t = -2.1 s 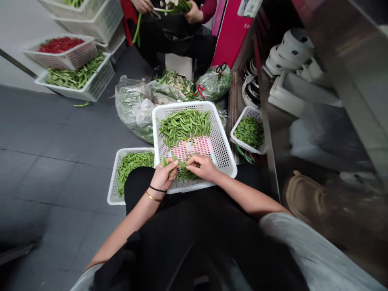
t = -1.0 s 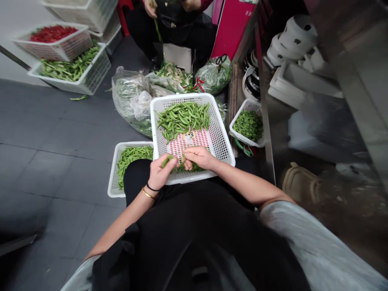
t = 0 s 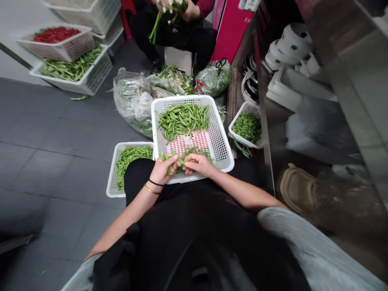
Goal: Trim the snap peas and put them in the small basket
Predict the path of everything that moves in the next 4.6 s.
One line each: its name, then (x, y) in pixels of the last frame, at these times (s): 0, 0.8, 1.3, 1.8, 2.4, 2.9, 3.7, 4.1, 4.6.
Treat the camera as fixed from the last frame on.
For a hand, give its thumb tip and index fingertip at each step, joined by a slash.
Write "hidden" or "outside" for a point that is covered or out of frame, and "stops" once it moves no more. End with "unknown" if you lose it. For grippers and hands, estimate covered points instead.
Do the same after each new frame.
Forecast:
handful of snap peas: (169, 162) (157, 165) (182, 180) (165, 161) (170, 159) (170, 164) (179, 176) (169, 181) (151, 159)
left hand: (180, 157)/(180, 158) (171, 158)/(171, 159) (186, 189)/(180, 186) (173, 163)/(170, 166) (179, 157)/(174, 162) (180, 164)/(177, 164) (186, 180)/(183, 178) (182, 182)/(181, 185) (150, 149)/(155, 153)
right hand: (184, 163)/(185, 163) (199, 151)/(200, 151) (195, 186)/(200, 189) (185, 134)/(183, 133) (180, 167)/(184, 162) (185, 176)/(190, 180) (186, 174)/(192, 175) (182, 179)/(186, 184) (188, 157)/(192, 165)

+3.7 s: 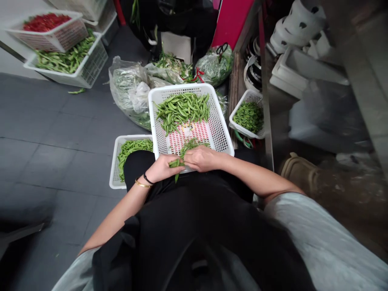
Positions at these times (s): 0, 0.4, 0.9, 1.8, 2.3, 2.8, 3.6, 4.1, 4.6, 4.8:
handful of snap peas: (176, 166) (166, 170) (148, 149) (167, 149) (172, 165) (170, 162) (160, 154) (146, 150) (154, 151) (158, 149)
left hand: (183, 169)/(180, 167) (179, 171)/(178, 174) (146, 139)/(151, 143) (178, 149)/(173, 149) (179, 167)/(176, 169) (180, 157)/(176, 162) (172, 153)/(171, 156) (157, 145)/(154, 149) (166, 146)/(163, 149) (171, 147)/(168, 146)
right hand: (184, 164)/(190, 165) (179, 168)/(184, 173) (185, 146)/(189, 155) (177, 155)/(179, 156) (180, 163)/(183, 161) (182, 156)/(185, 158) (182, 153)/(186, 160) (186, 147)/(188, 155) (176, 130)/(177, 129) (179, 141)/(180, 141)

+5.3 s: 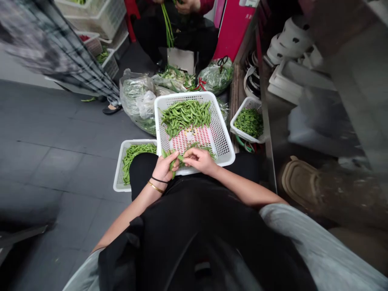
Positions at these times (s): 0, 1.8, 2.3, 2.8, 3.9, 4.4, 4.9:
handful of snap peas: (173, 162) (161, 153) (168, 158) (169, 150) (166, 154) (146, 145) (159, 148)
left hand: (181, 153)/(176, 156) (170, 154)/(168, 155) (176, 155)/(177, 156) (179, 150)/(176, 150) (175, 156)/(177, 150) (150, 137)/(150, 140) (171, 148)/(167, 149)
right hand: (184, 160)/(186, 159) (174, 136)/(178, 135) (184, 131)/(182, 129) (182, 152)/(184, 156) (185, 157)/(190, 158) (193, 152)/(196, 149) (185, 138)/(188, 140)

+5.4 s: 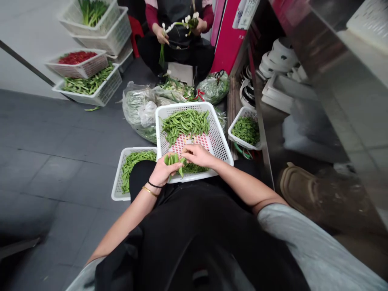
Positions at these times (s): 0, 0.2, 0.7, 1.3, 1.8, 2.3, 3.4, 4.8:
handful of snap peas: (174, 162) (173, 160) (160, 156) (159, 157) (150, 157) (161, 160) (177, 167) (129, 165)
left hand: (183, 164)/(179, 159) (181, 162)/(180, 155) (172, 152)/(167, 153) (173, 158)/(169, 151) (157, 147)/(155, 148) (168, 155)/(166, 155) (183, 169)/(183, 169) (132, 163)/(125, 164)
right hand: (182, 154)/(185, 156) (183, 153)/(183, 155) (195, 143)/(195, 147) (185, 160)/(188, 161) (189, 157)/(191, 156) (181, 139)/(184, 141) (187, 166)/(189, 165) (186, 148)/(190, 150)

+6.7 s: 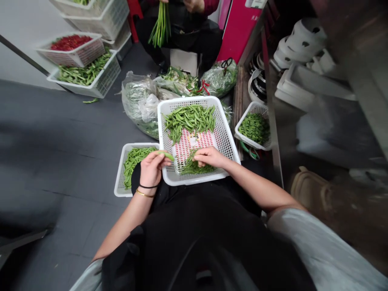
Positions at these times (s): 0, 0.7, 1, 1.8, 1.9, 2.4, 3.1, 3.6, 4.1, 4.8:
small bunch of snap peas: (166, 155) (178, 160) (178, 166) (182, 160) (187, 155) (170, 152) (157, 153) (172, 163) (181, 174) (171, 162)
left hand: (166, 156)/(168, 154) (180, 156)/(179, 161) (179, 161)/(179, 165) (186, 156)/(185, 157) (188, 154)/(186, 156) (176, 153)/(173, 151) (158, 143)/(161, 149) (180, 155)/(177, 158) (188, 168)/(190, 171) (181, 164)/(181, 160)
right hand: (194, 160)/(196, 164) (186, 141)/(189, 144) (179, 143)/(181, 142) (188, 149)/(188, 152) (188, 148)/(188, 151) (191, 154)/(191, 153) (192, 160)/(198, 159) (190, 147)/(191, 147) (190, 162)/(192, 166) (190, 165)/(192, 165)

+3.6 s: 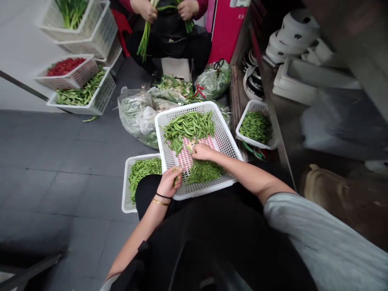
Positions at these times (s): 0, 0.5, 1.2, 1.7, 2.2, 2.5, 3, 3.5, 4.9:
small bunch of snap peas: (176, 178) (187, 191) (175, 179) (173, 174) (170, 177) (180, 174) (188, 188) (174, 179) (182, 178)
left hand: (184, 169)/(181, 172) (193, 184)/(196, 186) (186, 179)/(185, 175) (172, 171)/(171, 176) (180, 173)/(180, 176) (190, 171)/(189, 168) (194, 182)/(193, 184) (183, 177)/(182, 174) (192, 177)/(188, 175)
right hand: (193, 156)/(194, 156) (194, 176)/(197, 179) (195, 178)/(197, 177) (197, 169)/(198, 173) (188, 149)/(188, 150) (196, 177)/(197, 181) (194, 176)/(196, 176) (195, 178)/(196, 175) (194, 185)/(198, 184)

